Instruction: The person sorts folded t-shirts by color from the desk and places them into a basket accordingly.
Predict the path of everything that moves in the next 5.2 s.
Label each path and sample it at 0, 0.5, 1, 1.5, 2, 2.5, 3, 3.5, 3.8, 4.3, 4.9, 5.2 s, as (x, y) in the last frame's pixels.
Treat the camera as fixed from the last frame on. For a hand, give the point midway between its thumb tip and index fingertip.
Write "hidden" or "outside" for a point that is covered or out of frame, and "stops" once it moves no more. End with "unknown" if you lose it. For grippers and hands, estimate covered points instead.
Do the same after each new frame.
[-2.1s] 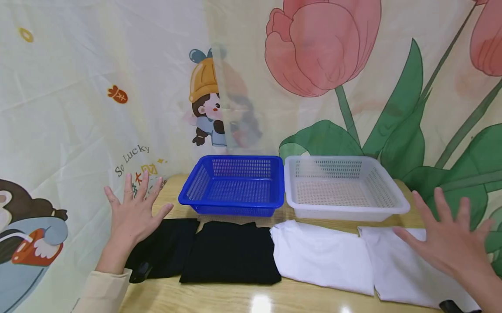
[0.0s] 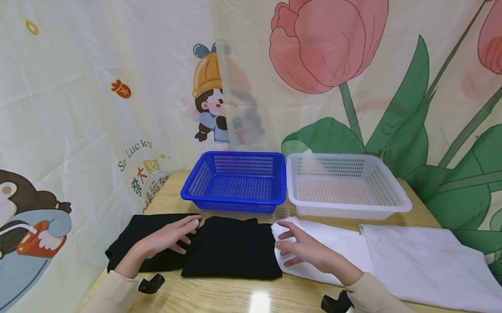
folded black t-shirt: (232, 249) (232, 249) (232, 249) (231, 247) (232, 247) (235, 247) (237, 247) (237, 248) (238, 247) (236, 230) (233, 189) (233, 177)
left hand: (195, 220) (197, 219) (199, 218) (200, 221) (203, 228) (208, 229) (214, 232) (217, 237) (216, 236) (210, 217) (210, 175) (212, 165)
right hand: (276, 234) (270, 234) (272, 232) (264, 234) (260, 236) (259, 239) (258, 236) (255, 238) (257, 237) (258, 219) (253, 183) (251, 171)

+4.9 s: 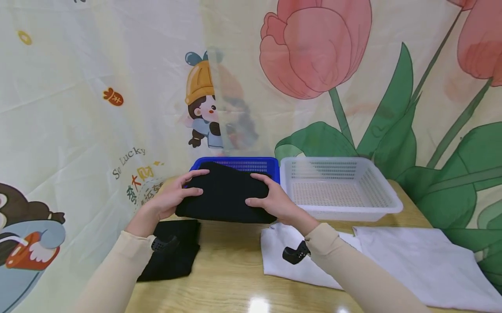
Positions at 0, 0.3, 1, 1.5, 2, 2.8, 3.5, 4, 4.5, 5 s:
folded black t-shirt: (226, 194) (226, 182) (228, 181) (229, 182) (230, 184) (229, 188) stops
left hand: (203, 180) (205, 170) (211, 173) (214, 175) (215, 177) (215, 185) (204, 172) (166, 185) (134, 212) (127, 227)
right hand: (246, 187) (244, 176) (243, 176) (244, 178) (244, 179) (246, 185) (243, 174) (243, 180) (235, 212) (227, 232)

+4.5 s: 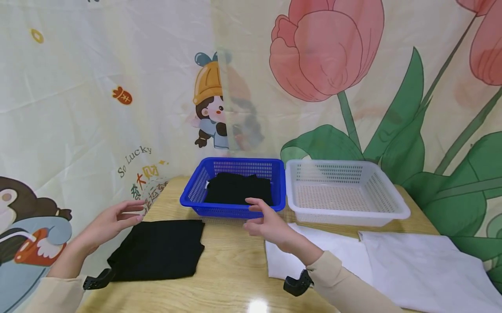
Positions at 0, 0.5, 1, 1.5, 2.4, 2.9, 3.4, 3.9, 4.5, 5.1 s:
folded black t-shirt: (158, 250) (158, 250) (158, 250) (169, 253) (179, 253) (187, 250) (196, 253) (203, 246) (225, 207) (236, 179)
left hand: (141, 210) (133, 225) (135, 233) (144, 241) (155, 242) (164, 239) (175, 240) (178, 231) (198, 191) (214, 165)
right hand: (242, 213) (232, 233) (227, 236) (220, 238) (205, 238) (211, 233) (214, 241) (223, 233) (245, 198) (253, 172)

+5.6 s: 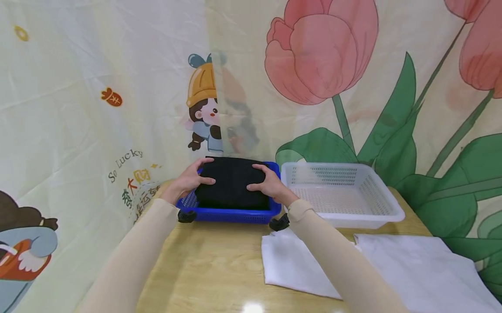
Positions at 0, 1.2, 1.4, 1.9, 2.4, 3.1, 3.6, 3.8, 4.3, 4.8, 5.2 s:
left hand: (212, 170) (213, 183) (213, 184) (213, 186) (212, 184) (232, 189) (254, 231) (258, 241) (263, 246) (270, 250) (263, 247)
right hand: (247, 176) (248, 185) (249, 187) (249, 187) (252, 179) (320, 185) (358, 229) (363, 242) (366, 258) (359, 259) (352, 257)

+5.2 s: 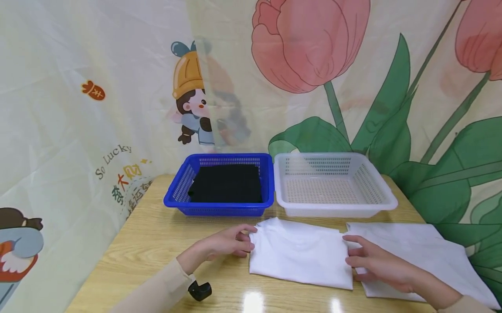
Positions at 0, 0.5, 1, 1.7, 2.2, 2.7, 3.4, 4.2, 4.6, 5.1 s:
folded white t-shirt: (301, 254) (300, 254) (300, 254) (300, 257) (302, 255) (321, 247) (347, 213) (338, 179) (333, 182) (328, 183)
left hand: (254, 241) (261, 244) (266, 244) (273, 253) (274, 256) (289, 247) (312, 215) (312, 180) (309, 183) (307, 184)
right hand: (344, 249) (333, 246) (326, 247) (320, 252) (324, 253) (343, 243) (375, 209) (358, 175) (352, 179) (346, 182)

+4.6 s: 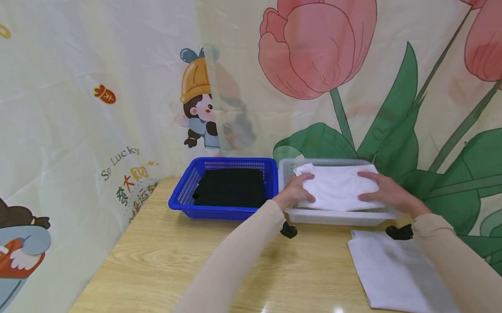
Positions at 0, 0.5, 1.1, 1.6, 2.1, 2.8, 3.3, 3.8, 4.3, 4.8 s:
folded white t-shirt: (338, 188) (333, 190) (331, 193) (330, 195) stops
folded pale white t-shirt: (405, 271) (405, 271) (405, 271) (405, 271) (405, 271) (405, 271) (409, 274) (415, 278) (415, 278) (418, 282)
left hand: (314, 189) (312, 189) (309, 190) (309, 187) (327, 195) (347, 252) (353, 261) (360, 259) (358, 255) (365, 261)
right hand: (357, 186) (351, 188) (348, 191) (349, 190) (395, 188) (458, 251) unknown

